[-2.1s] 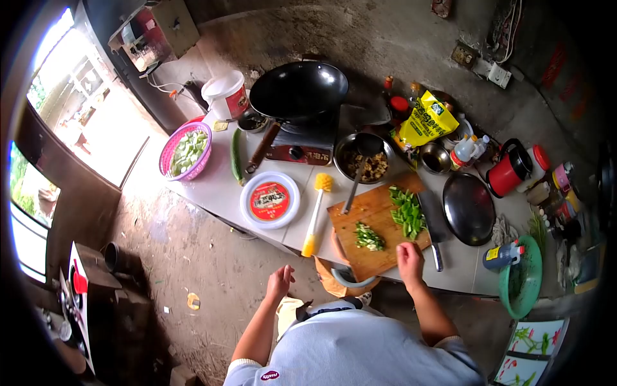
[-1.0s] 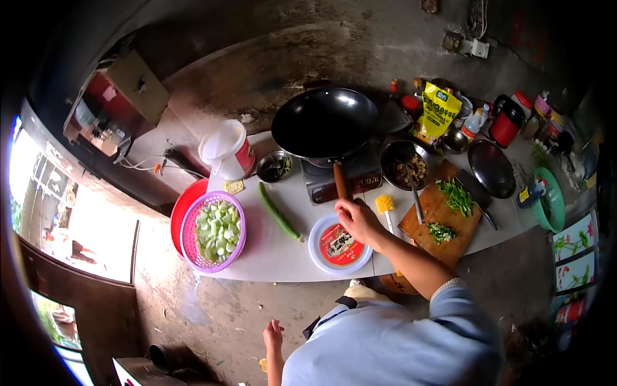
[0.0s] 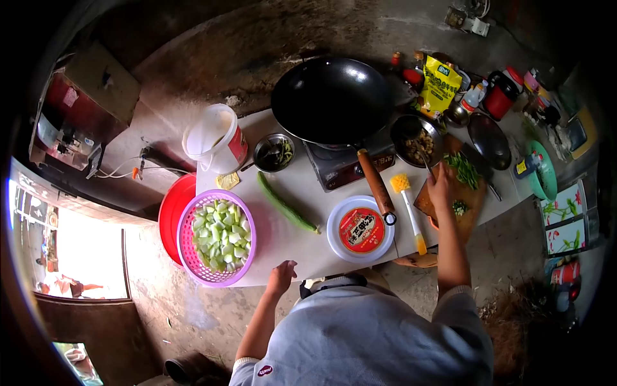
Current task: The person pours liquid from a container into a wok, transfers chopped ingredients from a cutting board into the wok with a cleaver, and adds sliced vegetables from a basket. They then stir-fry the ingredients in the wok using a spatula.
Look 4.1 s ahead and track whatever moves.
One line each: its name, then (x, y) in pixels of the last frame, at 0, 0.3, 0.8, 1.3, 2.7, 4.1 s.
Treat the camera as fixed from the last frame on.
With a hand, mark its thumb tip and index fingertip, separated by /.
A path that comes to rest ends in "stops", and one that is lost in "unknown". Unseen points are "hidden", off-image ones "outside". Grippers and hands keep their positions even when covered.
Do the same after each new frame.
white plastic oil bucket with red label: (216, 139) (216, 139) (216, 139) (212, 139) (240, 82) (306, 64)
long-handled metal spatula: (425, 160) (416, 161) (444, 159) (464, 177) (440, 169) (441, 178)
left hand: (292, 261)/(296, 263) (281, 252)/(291, 255) (205, 178)/(210, 179) (200, 150)/(201, 159) (218, 106)/(207, 110) (297, 82)/(279, 82)
right hand: (423, 172)/(435, 158) (430, 183)/(436, 181) (431, 176)/(435, 179) (447, 221)/(446, 217) (455, 210)/(453, 206) (463, 218)/(460, 216)

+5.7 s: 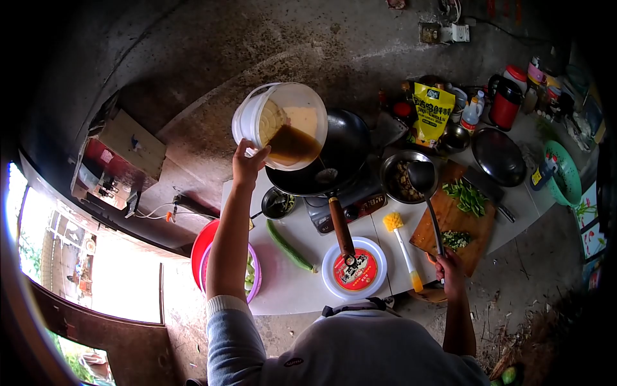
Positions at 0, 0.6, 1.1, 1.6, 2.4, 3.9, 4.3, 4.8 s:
white plastic oil bucket with red label: (280, 126) (282, 125) (282, 124) (281, 124) (277, 124) (213, 180) (226, 182) (230, 185)
long-handled metal spatula: hidden (433, 212) (433, 213) (431, 213) (427, 216) (372, 188) (308, 197) (252, 186)
left hand: (268, 146)/(256, 147) (270, 144)/(260, 143) (271, 142)/(259, 142) (270, 141)/(258, 143) (264, 140)/(253, 142) (207, 194)/(209, 196) (216, 193)/(222, 198) (215, 202)/(217, 206)

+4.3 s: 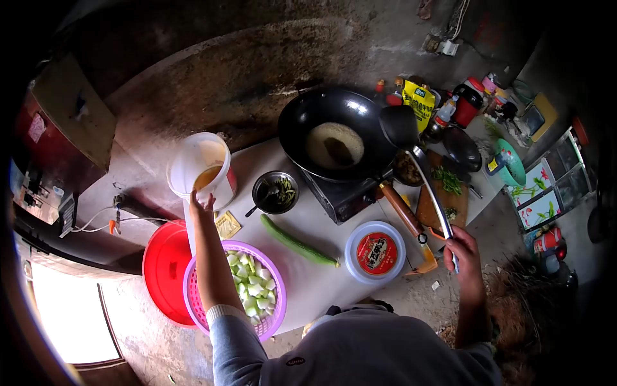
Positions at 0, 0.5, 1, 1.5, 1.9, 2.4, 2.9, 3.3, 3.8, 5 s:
black wok with wooden handle: (337, 135) (337, 135) (337, 135) (337, 135) (331, 137) (330, 136) (336, 145) (349, 144) (357, 155) (345, 148)
long-handled metal spatula: (424, 179) (370, 166) (442, 177) (419, 175) (421, 182) stops
left hand: (192, 186)/(194, 194) (196, 200)/(194, 205) (321, 268)/(328, 272) (401, 265)/(404, 266) (413, 218)/(421, 216) (423, 208)/(420, 211) (426, 250)/(424, 255) (434, 254)/(432, 261) (452, 256)/(448, 259) (427, 255)/(424, 261)
right hand: (449, 238)/(442, 227) (416, 234)/(404, 224) (444, 199)/(443, 206) (423, 192)/(424, 197) (421, 195)/(412, 201) (401, 203)/(397, 206) (413, 239)/(408, 237) (416, 243)/(412, 243) (436, 242)/(431, 246) (409, 240)/(404, 242)

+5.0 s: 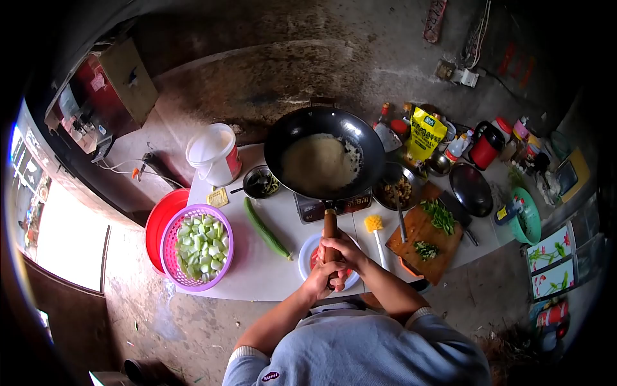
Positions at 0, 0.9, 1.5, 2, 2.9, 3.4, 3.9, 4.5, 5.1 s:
left hand: (343, 261)/(339, 266) (353, 233)/(351, 238) (352, 231)/(351, 236) (356, 225)/(355, 230) (357, 239)/(354, 241) (356, 238)/(353, 243) (356, 238)/(353, 241) (356, 235)/(354, 238) (353, 223)/(355, 226)
right hand: (325, 237)/(324, 240) (335, 215)/(333, 214) (333, 209)/(333, 216) (337, 202)/(333, 205) (379, 280)/(375, 282) (380, 283)/(375, 285) (377, 282)/(373, 284) (377, 281)/(373, 281) (399, 229)/(405, 227)

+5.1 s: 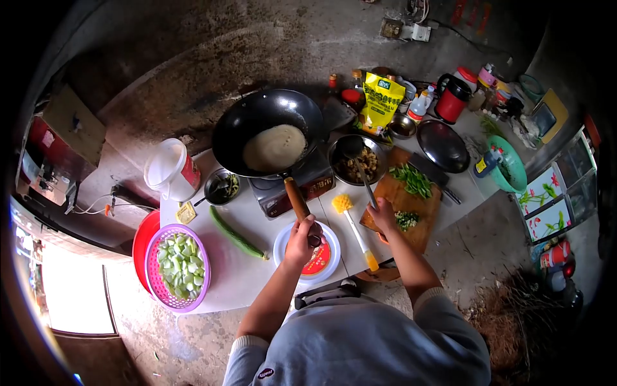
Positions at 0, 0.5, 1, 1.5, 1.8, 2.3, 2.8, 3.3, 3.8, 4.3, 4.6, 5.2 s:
left hand: (310, 215)/(314, 216) (306, 213)/(309, 216) (306, 213)/(310, 218) (308, 214)/(312, 216) (310, 226)/(314, 225) (314, 229)/(316, 231) (314, 227)/(317, 230) (309, 216)/(314, 217) stops
right hand: (368, 205)/(376, 201) (362, 199)/(372, 193) (364, 199)/(373, 190) (311, 222)/(312, 207) (312, 236)/(309, 225) (314, 241)/(312, 227) (314, 239)/(313, 224) (311, 230)/(309, 218) (311, 228)/(308, 216) (310, 225)/(304, 217) (333, 208)/(329, 205) (365, 199)/(370, 198)

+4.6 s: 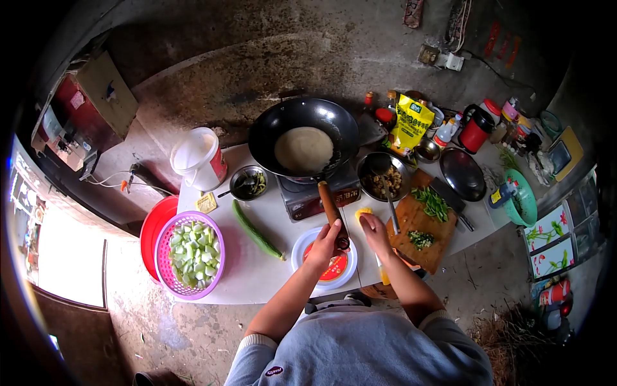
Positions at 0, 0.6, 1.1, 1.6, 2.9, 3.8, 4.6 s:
long-handled metal spatula: (389, 197) (387, 197) (401, 182) (397, 201) (377, 199) stops
steel cleaver: (451, 200) (451, 200) (451, 200) (451, 200) (451, 200) (472, 200) (455, 208)
left hand: (337, 219)/(343, 226) (337, 218)/(342, 226) (337, 219)/(341, 225) (330, 229)/(337, 237) (321, 286)/(317, 288) (397, 292)/(394, 291) (407, 272)/(403, 271)
right hand: (361, 217)/(356, 215) (387, 215)/(392, 215) (402, 212)/(405, 218) (401, 223)/(401, 230) (406, 308)/(408, 309) (468, 215)/(467, 204) (455, 221)/(453, 217)

